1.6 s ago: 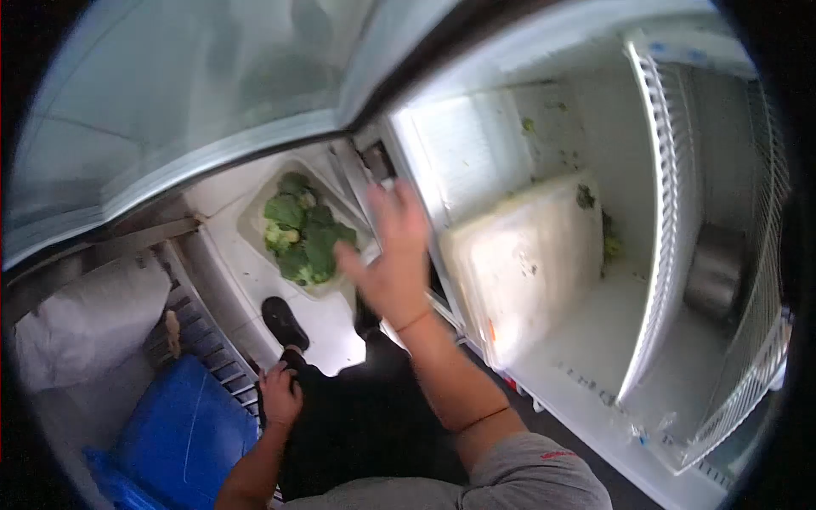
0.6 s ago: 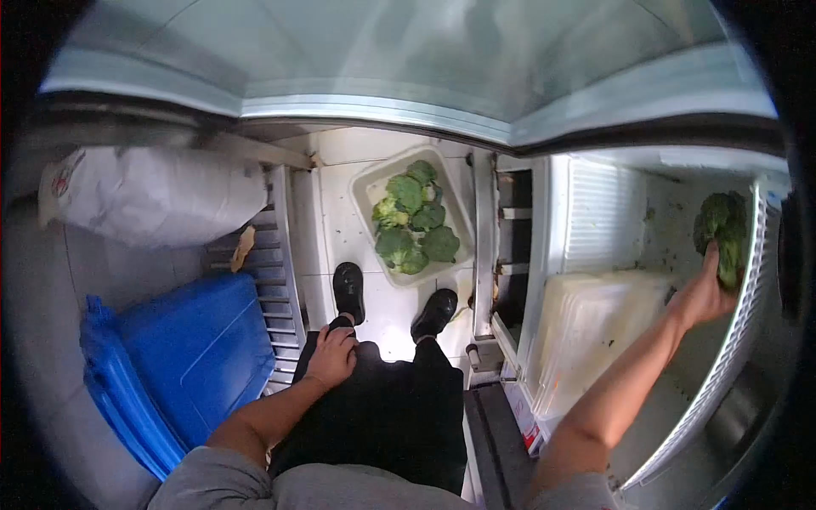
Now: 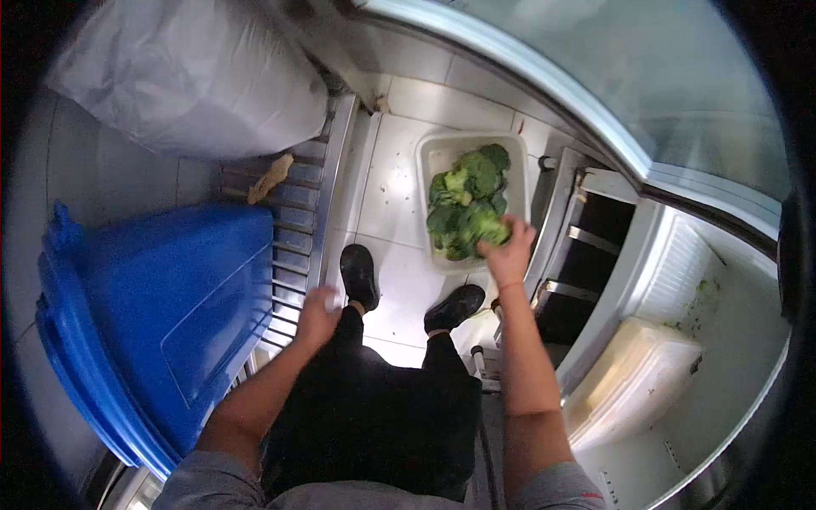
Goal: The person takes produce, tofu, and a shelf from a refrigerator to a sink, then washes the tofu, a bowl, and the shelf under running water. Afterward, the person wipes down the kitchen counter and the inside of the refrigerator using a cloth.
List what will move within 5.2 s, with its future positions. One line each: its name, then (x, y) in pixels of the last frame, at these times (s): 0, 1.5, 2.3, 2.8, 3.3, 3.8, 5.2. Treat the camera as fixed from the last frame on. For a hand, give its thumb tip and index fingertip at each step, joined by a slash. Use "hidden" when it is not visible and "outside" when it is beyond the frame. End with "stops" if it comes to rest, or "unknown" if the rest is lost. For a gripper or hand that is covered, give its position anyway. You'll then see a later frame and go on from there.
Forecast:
white plastic basket of broccoli: (472, 200) (472, 200) (472, 200) (472, 200) (472, 200) (444, 222) (349, 462)
broccoli head: (486, 229) (487, 210) (484, 203) (482, 204) (474, 234) (408, 245) (408, 245)
broccoli head: (394, 142) (394, 142) (392, 145) (391, 147) (505, 211) (454, 204) (454, 204)
left hand: (337, 309)/(334, 292) (374, 121)/(362, 122) (356, 89)/(350, 87) (365, 119)/(354, 116) (467, 215)/(480, 191) (389, 229)/(389, 235) (270, 428)/(290, 415)
right hand: (486, 244)/(505, 220) (457, 193)/(465, 189) (451, 189)/(458, 183) (448, 180)/(457, 173) (473, 237)/(481, 227) (506, 230)/(502, 237) (417, 506)/(412, 495)

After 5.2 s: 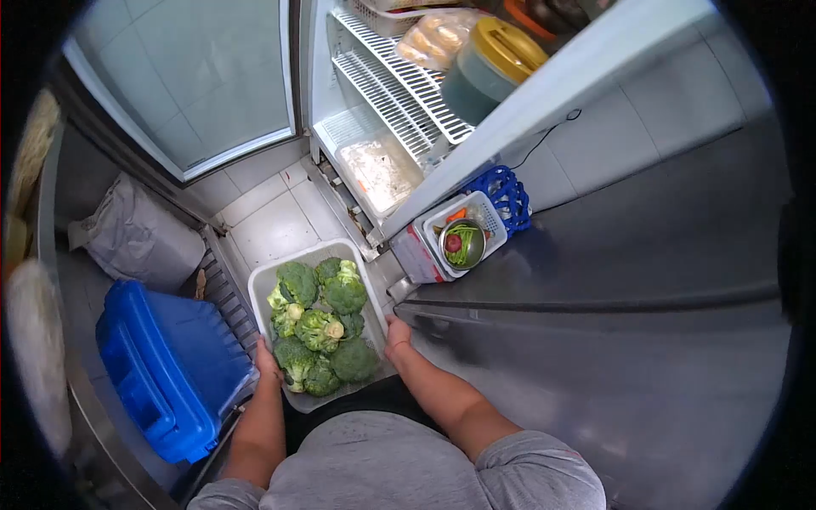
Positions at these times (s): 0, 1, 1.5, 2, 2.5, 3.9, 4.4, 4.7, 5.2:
white plastic basket of broccoli: (319, 325) (407, 372) (374, 373) (386, 360) (445, 461) outside outside hidden hidden
left hand: (261, 335)/(273, 337) (338, 400)/(340, 402) (355, 420)/(359, 418) (418, 392)/(415, 384) (505, 453)/(490, 453) outside outside (500, 506)/(490, 504) outside
right hand: (385, 313)/(380, 317) (422, 337)/(415, 341) (382, 315)/(382, 320) (342, 310)/(345, 318) (397, 450)/(398, 450) outside (507, 402)/(511, 403) (522, 383)/(524, 384) (514, 387)/(515, 387)

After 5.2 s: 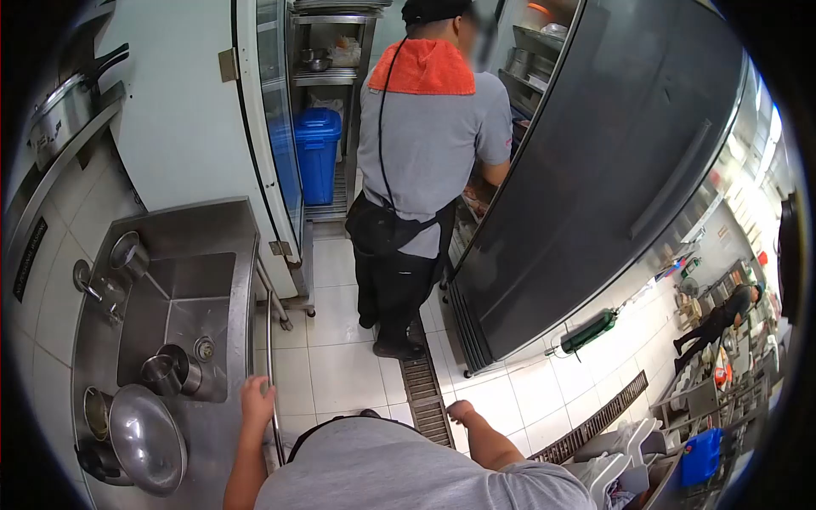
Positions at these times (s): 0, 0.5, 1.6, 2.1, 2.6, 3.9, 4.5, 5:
dark gray refrigerator door: hidden hidden (432, 135) (432, 135) (449, 121) (506, 127) hidden hidden
left hand: (276, 390)/(269, 380) (276, 419)/(269, 406) (304, 390)/(309, 380) (347, 303)/(349, 298) (423, 153)/(415, 139) (410, 139)/(404, 141) (427, 133)/(427, 139) (409, 128)/(410, 133)
right hand: (445, 410)/(448, 415) (446, 464)/(448, 469) outside (439, 430)/(439, 432) (447, 308)/(445, 311) (423, 153)/(421, 157) (423, 139)/(423, 142) (450, 133)/(455, 135)

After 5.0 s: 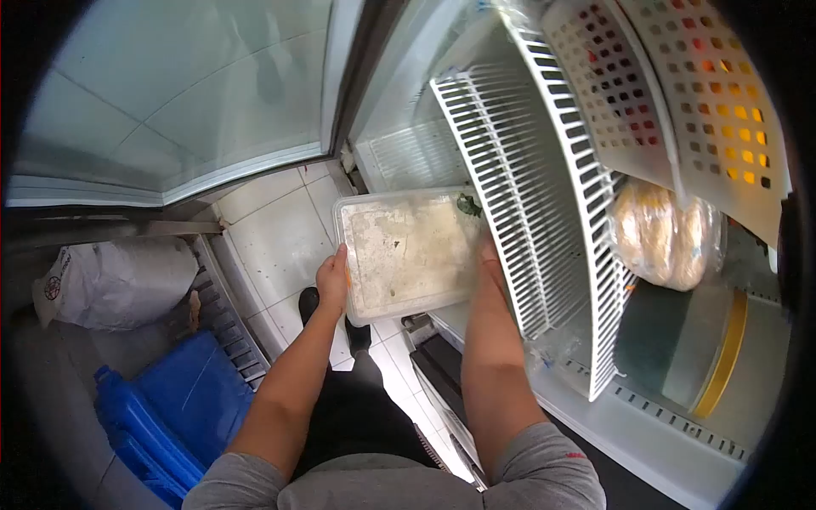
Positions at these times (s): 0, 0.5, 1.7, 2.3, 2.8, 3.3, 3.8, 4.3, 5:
plastic tub of tofu: (411, 255) (336, 315) outside outside outside outside outside outside outside
clear plastic lid: (411, 251) (335, 310) outside outside outside outside outside outside outside
left hand: (340, 246)/(350, 258) (253, 340)/(270, 353) outside outside outside outside outside outside outside
right hand: (495, 222)/(509, 226) (410, 253)/(409, 261) outside/(374, 507) outside outside outside outside outside outside

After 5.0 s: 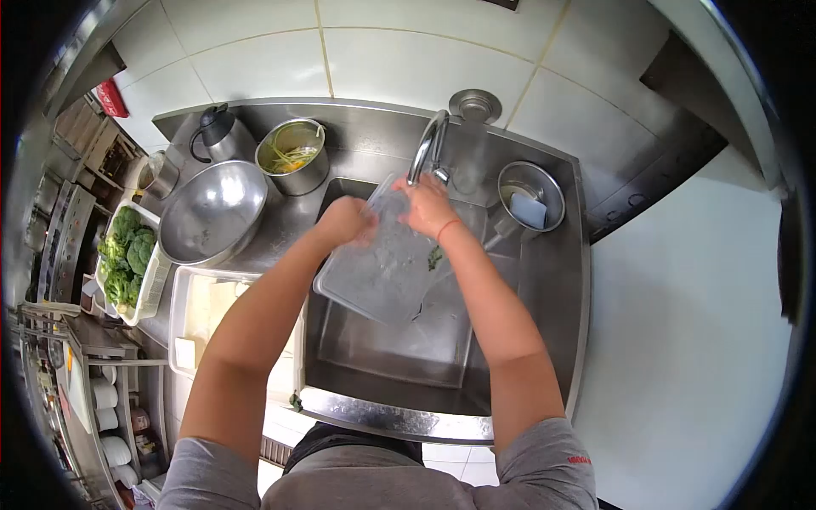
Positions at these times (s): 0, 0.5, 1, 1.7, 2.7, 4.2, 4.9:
plastic tub of tofu: (219, 321) (219, 321) (219, 321) (219, 321) (288, 276) (308, 248) (404, 273)
clear plastic lid: (389, 255) (416, 254) (451, 228) (395, 358) (380, 358) stops
left hand: (374, 222)/(373, 222) (451, 228)/(429, 192) (370, 242)/(370, 252) (172, 294)/(176, 295) (251, 315)/(244, 313) (244, 259)/(241, 254) (342, 223)/(350, 240)
right hand: (399, 209)/(400, 186) (467, 215)/(460, 213) (537, 275)/(533, 263) (427, 362)/(428, 349) (384, 225)/(381, 225) (376, 210)/(382, 212) (507, 312)/(514, 309)

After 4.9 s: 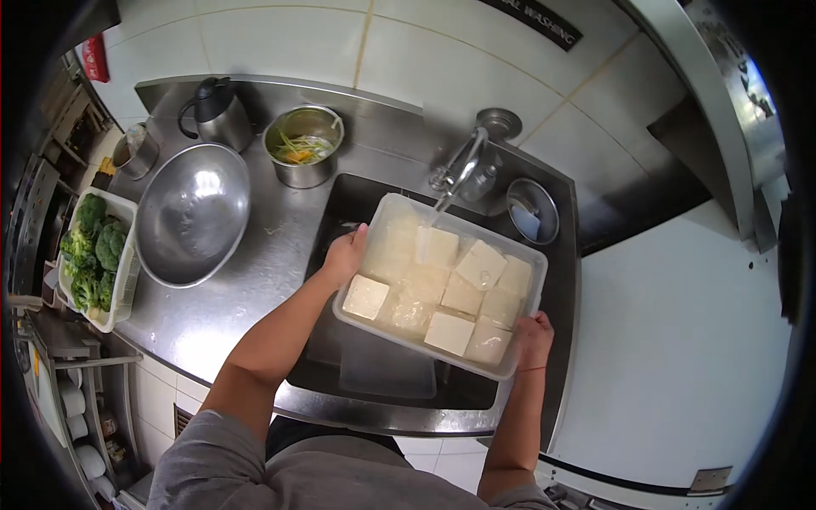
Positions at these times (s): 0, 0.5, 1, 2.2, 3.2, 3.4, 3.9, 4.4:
plastic tub of tofu: (441, 286) (485, 333) (481, 351) (472, 365) (363, 243) (356, 234) (351, 233) (368, 213)
left hand: (363, 227)/(365, 243) (407, 280)/(423, 290) (396, 313)/(402, 324) (395, 331)/(394, 340) (284, 207)/(276, 224) (279, 194)/(272, 206) (297, 177)/(290, 187) (359, 174)/(362, 153)
right hand: (521, 320)/(528, 318) (559, 361)/(565, 359) (549, 368)/(558, 364) (533, 377)/(544, 373) (440, 258)/(449, 257) (433, 252)/(444, 255) (429, 271)/(433, 274) (438, 258)/(443, 255)

